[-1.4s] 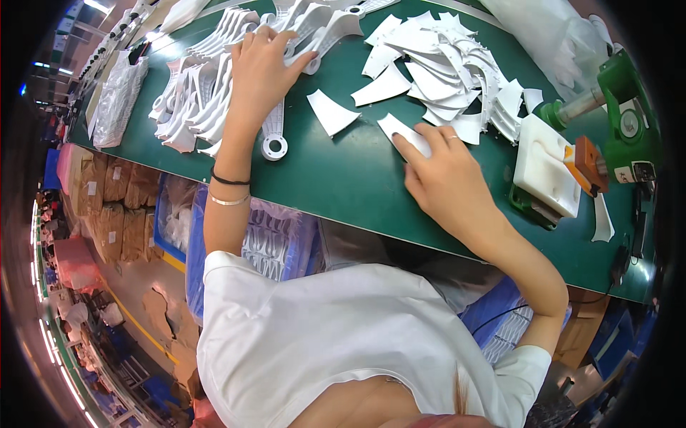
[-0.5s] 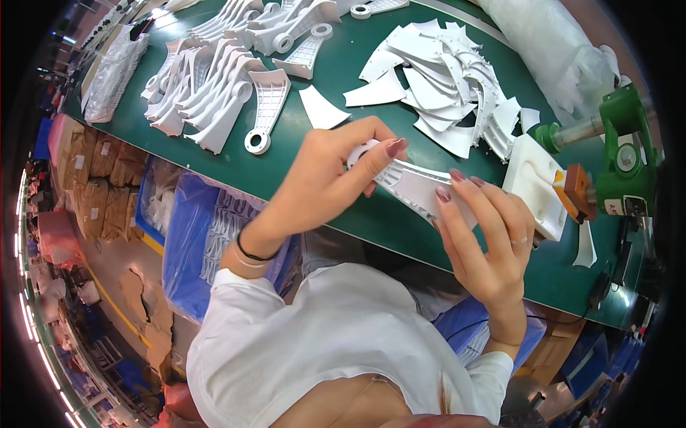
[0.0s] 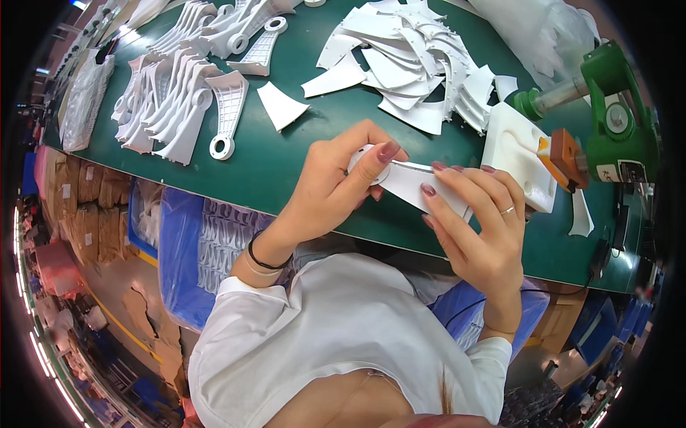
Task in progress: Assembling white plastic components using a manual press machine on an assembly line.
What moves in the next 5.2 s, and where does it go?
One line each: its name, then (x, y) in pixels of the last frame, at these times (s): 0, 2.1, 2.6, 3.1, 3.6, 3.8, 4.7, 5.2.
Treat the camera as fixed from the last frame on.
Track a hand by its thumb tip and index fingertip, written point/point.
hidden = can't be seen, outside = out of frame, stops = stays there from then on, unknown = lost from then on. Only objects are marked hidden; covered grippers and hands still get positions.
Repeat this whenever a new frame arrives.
white plastic bracket with ring: (405, 174) (522, 151) (513, 152) (546, 247) (579, 185) (570, 180) (582, 207) (582, 207)
white curved plastic cover: (422, 190) (534, 171) (526, 174) (552, 253) (582, 191) (573, 184) (584, 202) (584, 202)
white curved plastic cover: hidden hidden hidden hidden hidden hidden (411, 9) outside
left hand: (388, 147)/(395, 161) (512, 159)/(522, 132) (505, 154)/(517, 130) (510, 243)/(543, 227) (459, 257)/(495, 254) (416, 197)/(448, 182) (348, 5)/outside outside

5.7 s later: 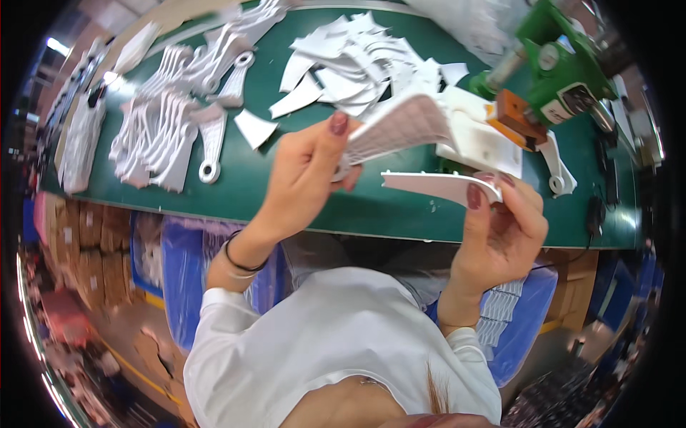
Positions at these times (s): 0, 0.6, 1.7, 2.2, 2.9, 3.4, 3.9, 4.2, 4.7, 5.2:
white plastic bracket with ring: (394, 131) (418, 158) (464, 123) (472, 126) (500, 152) (510, 199) (548, 157) (550, 171) stops
white curved plastic cover: (442, 186) (428, 186) (485, 136) (493, 153) (510, 153) (516, 206) (551, 164) (551, 182) stops
white curved plastic cover: hidden hidden hidden hidden hidden hidden hidden hidden (426, 73) (392, 52)
metal press lever: hidden hidden (593, 52) (604, 186) (637, 120) hidden hidden hidden hidden hidden
left hand: (341, 118)/(369, 143) (398, 174)/(399, 173) (458, 129)/(458, 103) (467, 136)/(470, 111) (475, 163)/(482, 129) (479, 209)/(505, 184) (361, 110)/(371, 92) (259, 79)/(254, 55) (271, 17)/(264, 15) (264, 4)/(263, 3)
right hand: (464, 192)/(496, 179) (447, 186)/(465, 180) unknown

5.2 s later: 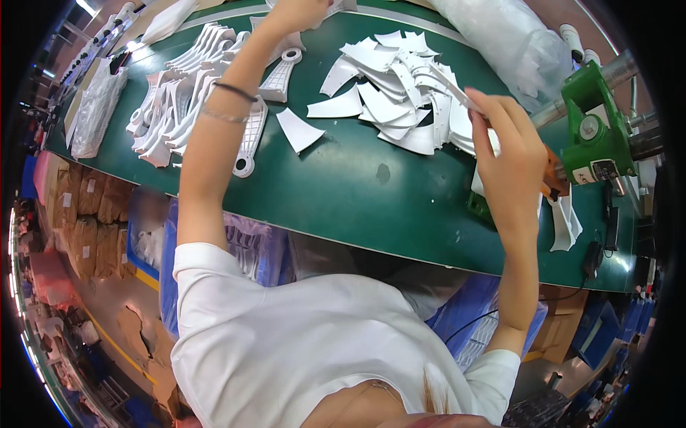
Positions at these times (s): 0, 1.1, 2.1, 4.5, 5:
white plastic bracket with ring: (330, 7) (400, 190) (461, 210) (537, 216) (567, 255)
white curved plastic cover: (456, 88) (422, 198) (476, 226) (546, 222) (558, 260)
left hand: (320, 1)/outside (377, 145)/(431, 159) (451, 209)/(463, 170) (502, 210)/(517, 184) (510, 278)/(551, 273)
right hand: (475, 113)/(471, 95) (422, 242)/(421, 230) (461, 241)/(513, 212) unknown

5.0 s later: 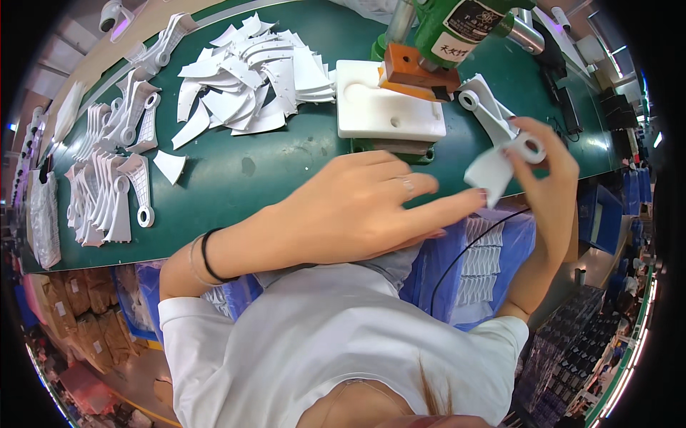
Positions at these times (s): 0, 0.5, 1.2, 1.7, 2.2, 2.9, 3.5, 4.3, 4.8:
white plastic bracket with ring: (504, 160) (475, 101) (482, 115) stops
white curved plastic cover: (492, 171) (477, 103) (474, 107) stops
white plastic bracket with ring: hidden hidden (177, 27) (178, 42) (244, 143) (359, 162) (389, 95) (386, 93) (376, 96)
white curved plastic cover: hidden hidden (197, 64) (201, 60) (273, 125) (380, 164) (414, 102) (411, 101) (404, 106)
metal press lever: hidden hidden hidden hidden hidden hidden hidden (577, 20) (583, 49)
left hand: (420, 220)/(470, 195) (209, 163)/(208, 127) (179, 43)/(179, 40) (180, 53)/(169, 48) (233, 170)/(230, 119) (328, 183)/(329, 148) (373, 104)/(372, 86) (368, 108)/(367, 73) (368, 102)/(374, 76)
right hand: (504, 155)/(506, 124) (485, 116)/(491, 107) (205, 70)/(210, 56) (214, 65)/(203, 49) (279, 150)/(248, 122) (369, 190)/(412, 124) (502, 104)/(515, 67) (522, 167)/(504, 148) (645, 144)/(634, 130)

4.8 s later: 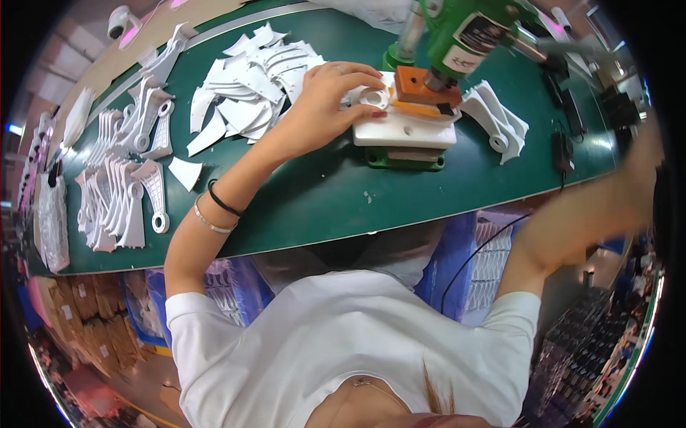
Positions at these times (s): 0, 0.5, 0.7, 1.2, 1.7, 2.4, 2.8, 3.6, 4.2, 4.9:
white plastic bracket with ring: (389, 106) (439, 172) (441, 207) (488, 121) (483, 142) stops
white curved plastic cover: (416, 116) (457, 176) (445, 207) (490, 124) (485, 151) stops
white plastic bracket with ring: hidden hidden hidden hidden (187, 42) (195, 38) (192, 61) (261, 107) (273, 113) (295, 119)
white curved plastic cover: hidden hidden hidden hidden (249, 60) (277, 42) (234, 28) (303, 89) (309, 100) (308, 126)
left hand: (382, 112)/(386, 87) (388, 183)/(407, 144) (414, 212)/(456, 200) (272, 166)/(280, 129) (186, 51)/(178, 43) (190, 36)/(183, 24) (196, 64)/(200, 54) (252, 127)/(254, 94) (270, 132)/(279, 101) (284, 147)/(287, 120)
right hand: (648, 141)/(637, 129) (535, 131)/(554, 84) (460, 220)/(458, 189) (493, 132)/(495, 117) (261, 74)/(255, 58) (272, 44)/(272, 40) (251, 13)/(240, 3) (324, 105)/(324, 78) (339, 119)/(336, 109) (332, 140)/(314, 113)

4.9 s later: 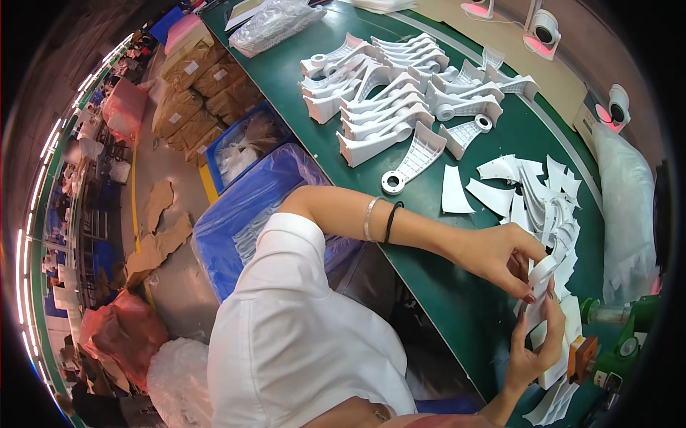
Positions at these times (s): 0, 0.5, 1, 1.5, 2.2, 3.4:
white plastic bracket with ring: (539, 287) (537, 293) (542, 287) (535, 283) (553, 329) (558, 337)
white curved plastic cover: (538, 302) (539, 310) (545, 309) (532, 306) (555, 340) (558, 352)
left hand: (523, 300)/(539, 285) (520, 306)/(544, 294) (527, 295)/(548, 287) (538, 278)/(546, 275) (536, 329)/(550, 307) (551, 336)/(568, 332)
right hand: (527, 315)/(547, 298) (526, 317)/(532, 301) (527, 310)/(537, 293) (523, 322)/(532, 318) (544, 348)/(554, 344) (557, 370)/(577, 369)

